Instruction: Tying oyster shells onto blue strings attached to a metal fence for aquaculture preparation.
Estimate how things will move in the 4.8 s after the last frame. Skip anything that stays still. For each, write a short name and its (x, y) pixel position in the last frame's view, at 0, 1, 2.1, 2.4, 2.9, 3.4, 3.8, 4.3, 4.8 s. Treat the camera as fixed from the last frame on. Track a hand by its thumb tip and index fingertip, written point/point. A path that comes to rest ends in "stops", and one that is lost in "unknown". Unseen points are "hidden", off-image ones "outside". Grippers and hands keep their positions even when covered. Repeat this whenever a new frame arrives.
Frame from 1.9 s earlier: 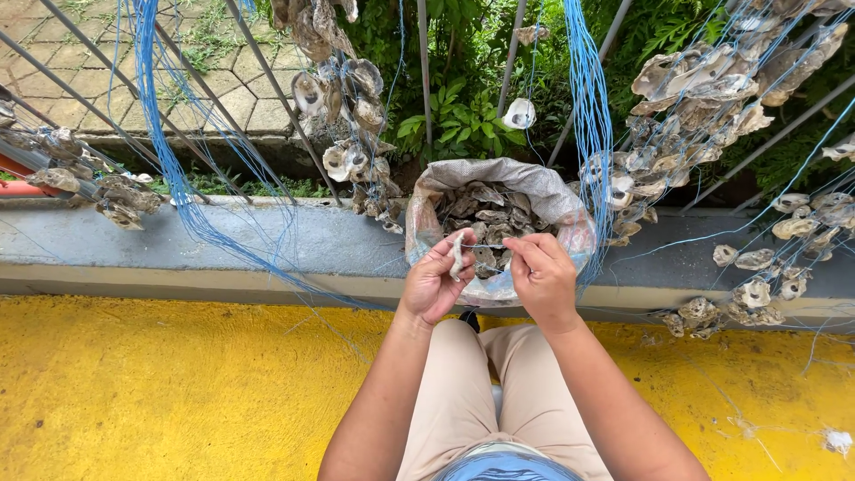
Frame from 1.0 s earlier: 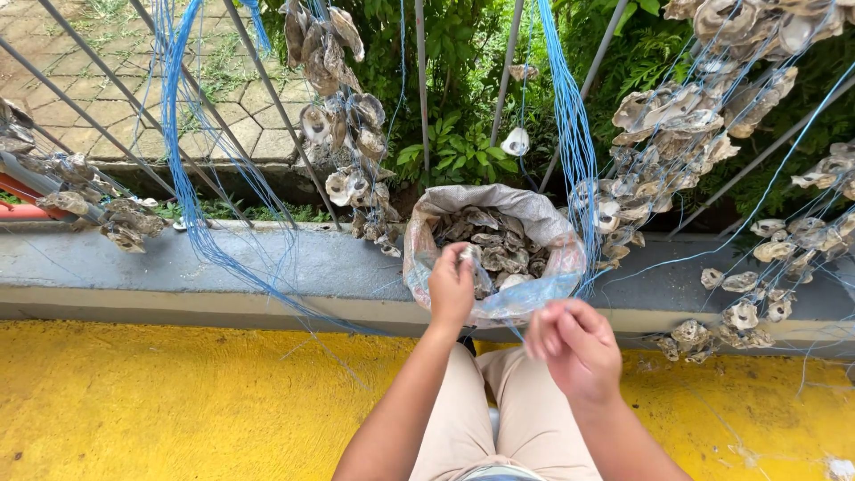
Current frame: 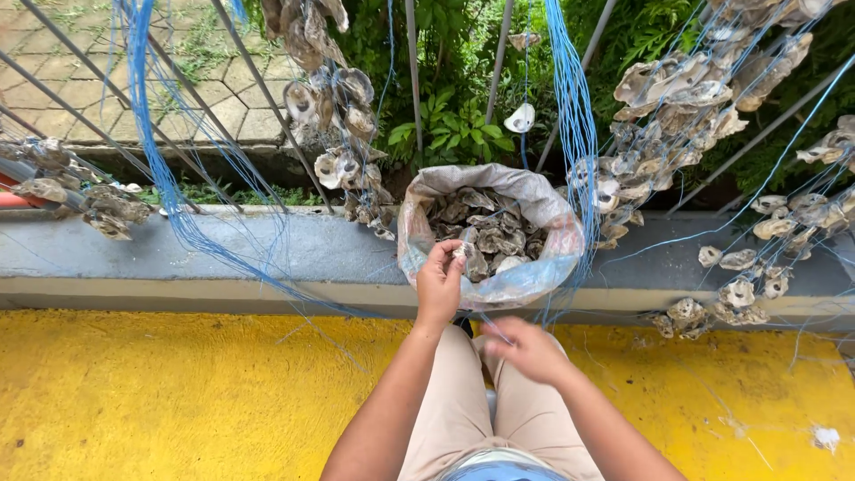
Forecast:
blue string being threaded: (489, 323) (497, 223) (502, 225) (503, 218) (509, 220) (506, 233) (510, 233) (506, 233) (515, 239)
pale gray oyster shell: (462, 253) (487, 269) (493, 283) (499, 280) (495, 278) (498, 282) (506, 284) (504, 281) (502, 278)
left hand: (463, 258)/(463, 246) (482, 275)/(484, 256) (489, 268)/(497, 277) (495, 258)/(506, 269) (487, 259)/(489, 262) (491, 264)/(493, 263) (503, 270)/(499, 271) stops
right hand: (492, 338)/(488, 325) (491, 315)/(487, 311) (510, 241)/(513, 236) (508, 237)/(505, 235) (507, 244)/(510, 236) (526, 276)/(518, 264) (521, 272)/(517, 262) (510, 258)/(506, 259) (535, 269)/(531, 274)

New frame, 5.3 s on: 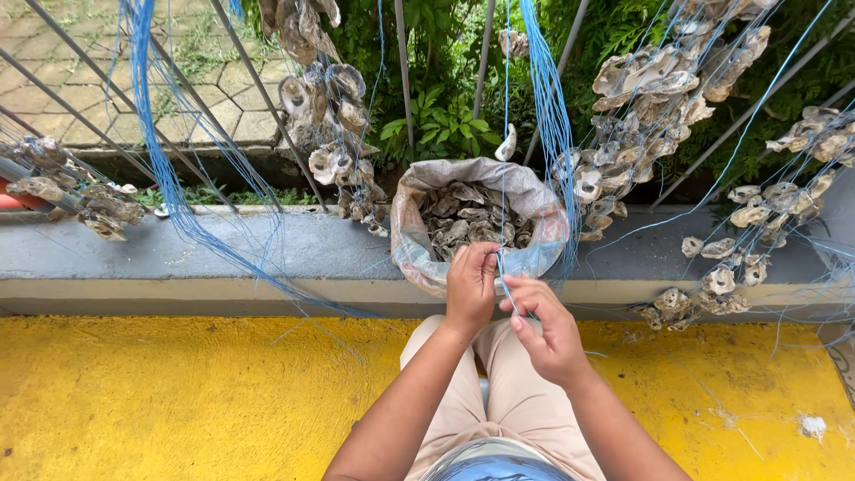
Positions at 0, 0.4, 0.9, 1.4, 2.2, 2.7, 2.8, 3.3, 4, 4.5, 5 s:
blue string being threaded: (502, 267) (496, 289) (526, 292) (479, 234) (473, 236) (455, 223) (463, 221) (469, 220) (503, 231) (504, 229) (486, 227)
pale gray oyster shell: (488, 261) (490, 264) (496, 264) (474, 254) (469, 256) (453, 250) (457, 253) (465, 253) (493, 263) (498, 264) (481, 256)
left hand: (492, 253)/(494, 248) (486, 249)/(490, 244) (493, 248)/(498, 247) (468, 242)/(474, 240) (462, 243)/(470, 241) (446, 237)/(455, 235) (447, 237)/(455, 235) (456, 242)/(465, 241) (491, 251)/(496, 248) (494, 251)/(499, 249) (477, 248)/(482, 242)
right hand: (511, 319)/(515, 315) (511, 390)/(500, 389) (571, 346)/(559, 340) (490, 297)/(497, 276) (473, 302)/(475, 283) (498, 364)/(492, 369) (520, 344)/(519, 331) (530, 390)/(526, 332) (504, 283)/(507, 279) (518, 276)/(517, 271) (487, 374)/(485, 365)

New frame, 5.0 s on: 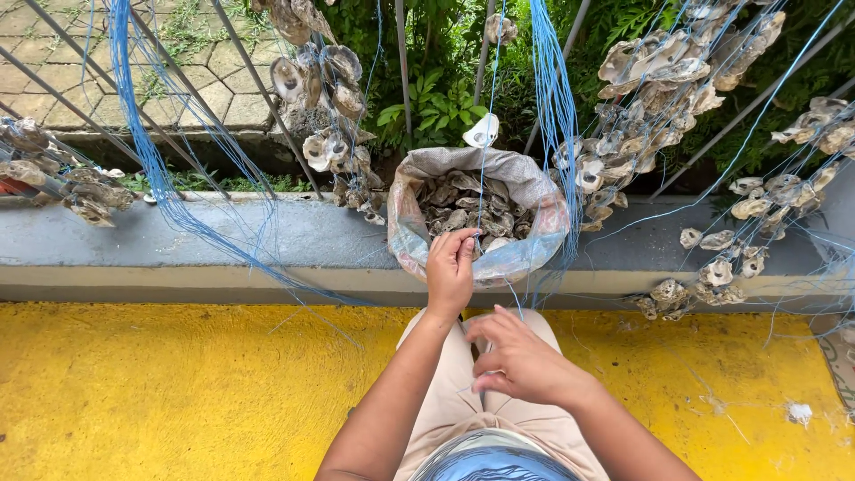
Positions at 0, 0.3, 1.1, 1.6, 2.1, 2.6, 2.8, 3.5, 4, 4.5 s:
blue string being threaded: (480, 216) (490, 216) (502, 228) (493, 227) (583, 308) (563, 258) (520, 269) (486, 230) (531, 213) (490, 322)
pale gray oyster shell: (476, 249) (484, 257) (505, 279) (496, 271) (449, 203) (472, 148) stops
left hand: (471, 238)/(476, 232) (481, 243)/(485, 234) (499, 258)/(503, 254) (493, 251)/(492, 253) (444, 193)/(440, 197) (441, 226)/(439, 220) (434, 260)/(426, 253) (436, 209)/(436, 208) (447, 203)/(444, 203) (440, 204)/(445, 199)
right hand: (482, 367)/(480, 358) (495, 260)/(500, 241) (504, 288)/(498, 283) (498, 299)/(493, 293) (656, 369)/(631, 360) (581, 276)/(576, 270) (529, 275)/(520, 273) (504, 255)/(495, 258) (535, 257)/(532, 239) (495, 302)/(486, 300)

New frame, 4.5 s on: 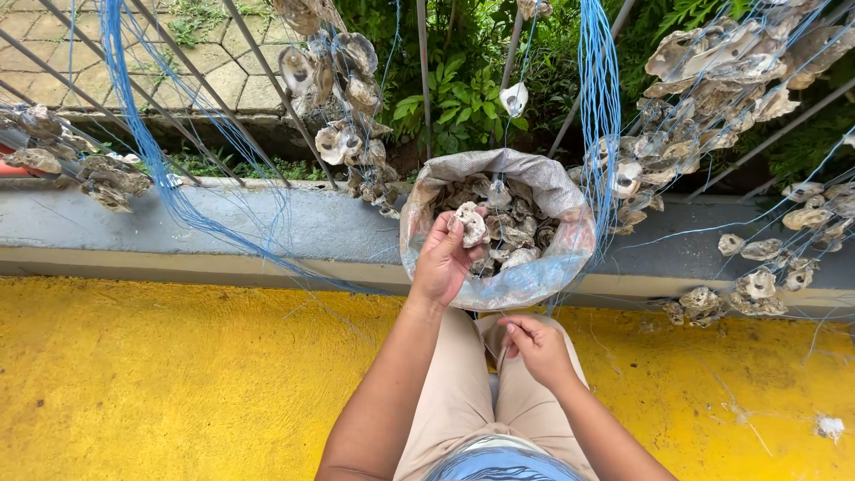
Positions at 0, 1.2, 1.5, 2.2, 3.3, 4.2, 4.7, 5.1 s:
blue string being threaded: (505, 345) (516, 254) (499, 239) (486, 236) (493, 309) (497, 280) (506, 322) (519, 330)
round mottled oyster shell: (469, 224) (492, 251) (490, 260) (492, 271) (480, 267) (492, 317) (495, 355) (504, 369)
left hand: (456, 223)/(462, 218) (498, 265)/(485, 230) (499, 270)/(490, 231) (506, 286)/(499, 246) (486, 276)/(487, 254) (490, 332)/(502, 302) (496, 348)/(497, 325) (505, 367)/(507, 353)
right hand: (511, 325)/(501, 320) (528, 266)/(517, 252) (510, 270)/(508, 240) (494, 245)/(495, 239) (496, 321)/(494, 320) (499, 347)/(496, 343) (511, 383)/(512, 377) (520, 361)/(522, 358)

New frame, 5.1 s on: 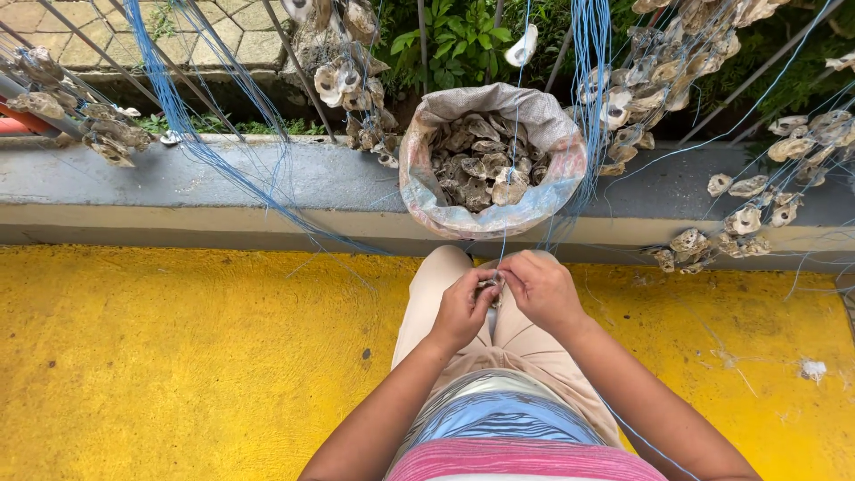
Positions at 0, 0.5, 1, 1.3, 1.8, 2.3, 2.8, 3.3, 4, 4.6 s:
blue string being threaded: (504, 249) (496, 251) (493, 242) (470, 247) (475, 249) (485, 245) (500, 251) (475, 251) (515, 303) (493, 255)
round mottled oyster shell: (490, 289) (487, 290) (489, 285) (472, 280) (479, 281) (486, 286) (487, 291) (473, 278) (470, 281) (487, 291)
left hand: (492, 286)/(493, 274) (488, 273)/(494, 281) (487, 270)/(486, 269) (466, 263)/(467, 268) (472, 263)/(471, 268) (481, 266)/(479, 270) (485, 269)/(483, 271) (467, 262)/(465, 265) (464, 265)/(463, 267) (485, 274)/(485, 273)
right hand: (503, 273)/(505, 270) (499, 254)/(500, 250) (499, 252)/(497, 251) (507, 289)/(502, 278) (487, 273)/(479, 262) (488, 267)/(488, 261) (507, 269)/(502, 273) (557, 324)/(560, 316) (587, 381)/(575, 394) (487, 283)/(494, 279)

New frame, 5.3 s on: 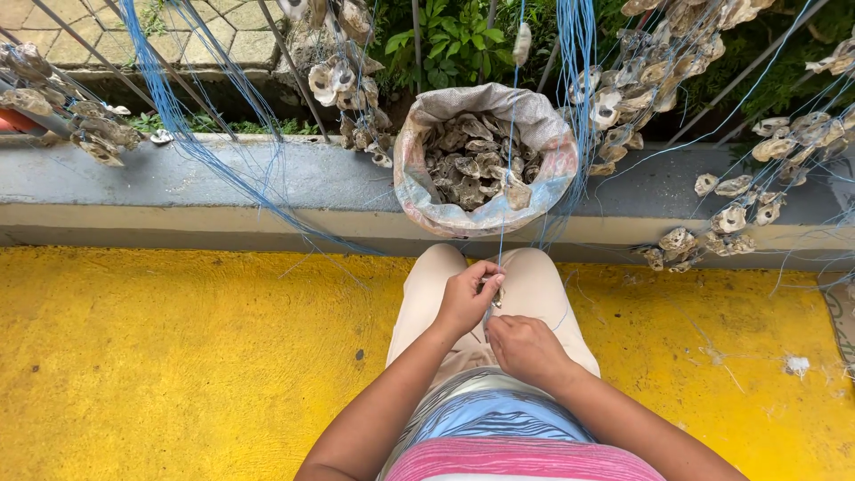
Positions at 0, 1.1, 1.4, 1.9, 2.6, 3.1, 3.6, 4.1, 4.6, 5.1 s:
blue string being threaded: (501, 249) (513, 238) (586, 221) (575, 197) (563, 197) (559, 218) (554, 219) (530, 233) (492, 169) (480, 237)
round mottled oyster shell: (494, 293) (478, 184) (493, 144) hidden hidden hidden hidden hidden hidden hidden
small white oyster shell: hidden hidden hidden hidden (460, 159) (449, 152) (442, 153) (437, 155) (488, 191) (481, 195)
left hand: (501, 278)/(499, 277) (474, 166)/(478, 179) (493, 140)/(493, 150) (450, 183)/(448, 178) (446, 152)/(458, 148) (440, 153)/(445, 139) (433, 153)/(441, 146) (427, 154)/(440, 141) (492, 199)/(497, 177) (479, 203)/(485, 180)
right hand: (491, 335)/(495, 335) (557, 304)/(550, 281) (626, 276)/(609, 259) (584, 221)/(578, 210) (559, 216)/(556, 211) (557, 242)/(556, 236) (551, 243)/(549, 237) (528, 238)/(530, 235) (495, 176)/(498, 157) (594, 224)/(544, 250)

